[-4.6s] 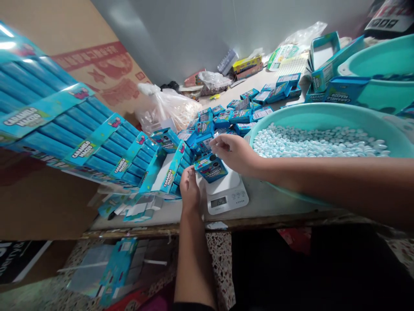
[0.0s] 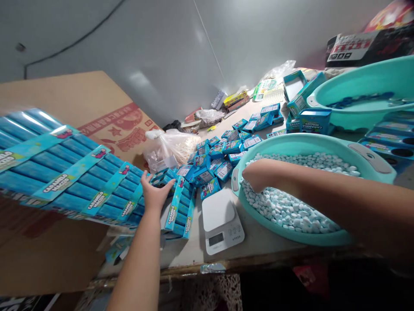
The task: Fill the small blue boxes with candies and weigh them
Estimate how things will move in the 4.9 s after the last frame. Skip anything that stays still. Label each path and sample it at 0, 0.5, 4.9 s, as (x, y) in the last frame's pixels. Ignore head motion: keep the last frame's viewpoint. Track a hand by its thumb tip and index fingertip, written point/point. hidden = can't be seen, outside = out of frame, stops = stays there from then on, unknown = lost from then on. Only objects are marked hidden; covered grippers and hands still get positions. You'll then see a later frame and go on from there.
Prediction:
left hand: (175, 179)/(146, 171) (173, 182)/(151, 170) (396, 142)/(404, 141)

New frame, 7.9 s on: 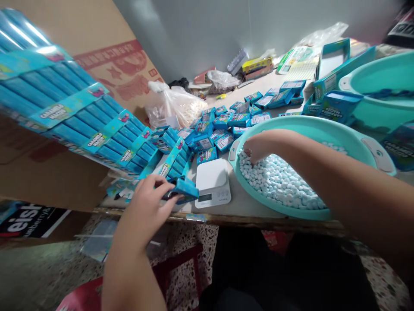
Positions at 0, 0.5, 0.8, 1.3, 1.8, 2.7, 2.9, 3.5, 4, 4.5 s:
small blue candy box: (185, 187) (201, 170) (201, 170) (201, 170) (201, 170) (201, 170) (203, 165) (251, 122) (267, 137) (261, 138)
left hand: (177, 193)/(175, 191) (195, 167)/(189, 156) (142, 193)/(141, 195) (145, 194)/(144, 192) (146, 195)/(145, 195) (184, 179)/(172, 168) (205, 165)/(195, 159) (262, 123)/(249, 113) (276, 136)/(266, 125) (271, 134)/(258, 125)
right hand: (255, 164)/(254, 160) (256, 165)/(252, 159) (257, 161)/(252, 160) (256, 156)/(252, 155) unknown

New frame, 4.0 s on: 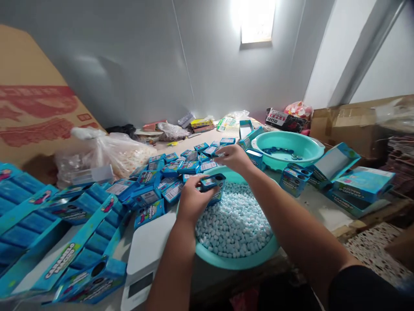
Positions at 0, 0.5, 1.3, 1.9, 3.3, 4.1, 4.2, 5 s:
right hand: (213, 161)/(214, 156) (206, 169)/(204, 164) (208, 175)/(206, 170) (207, 163)/(208, 170) (221, 192)/(222, 187) (202, 165)/(205, 164) (202, 165)/(205, 163) (206, 162)/(205, 165)

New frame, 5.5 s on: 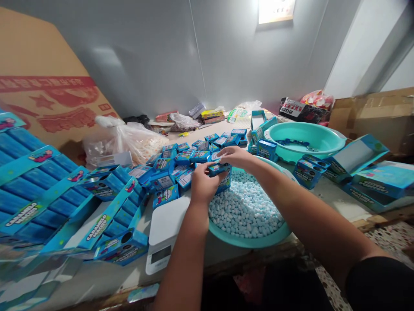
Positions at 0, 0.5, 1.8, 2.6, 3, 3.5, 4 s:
right hand: (219, 161)/(215, 158) (233, 188)/(231, 183) (222, 154)/(222, 151) (222, 163)/(221, 157) (219, 156)/(224, 160) (218, 152)/(224, 160) (218, 148)/(222, 157)

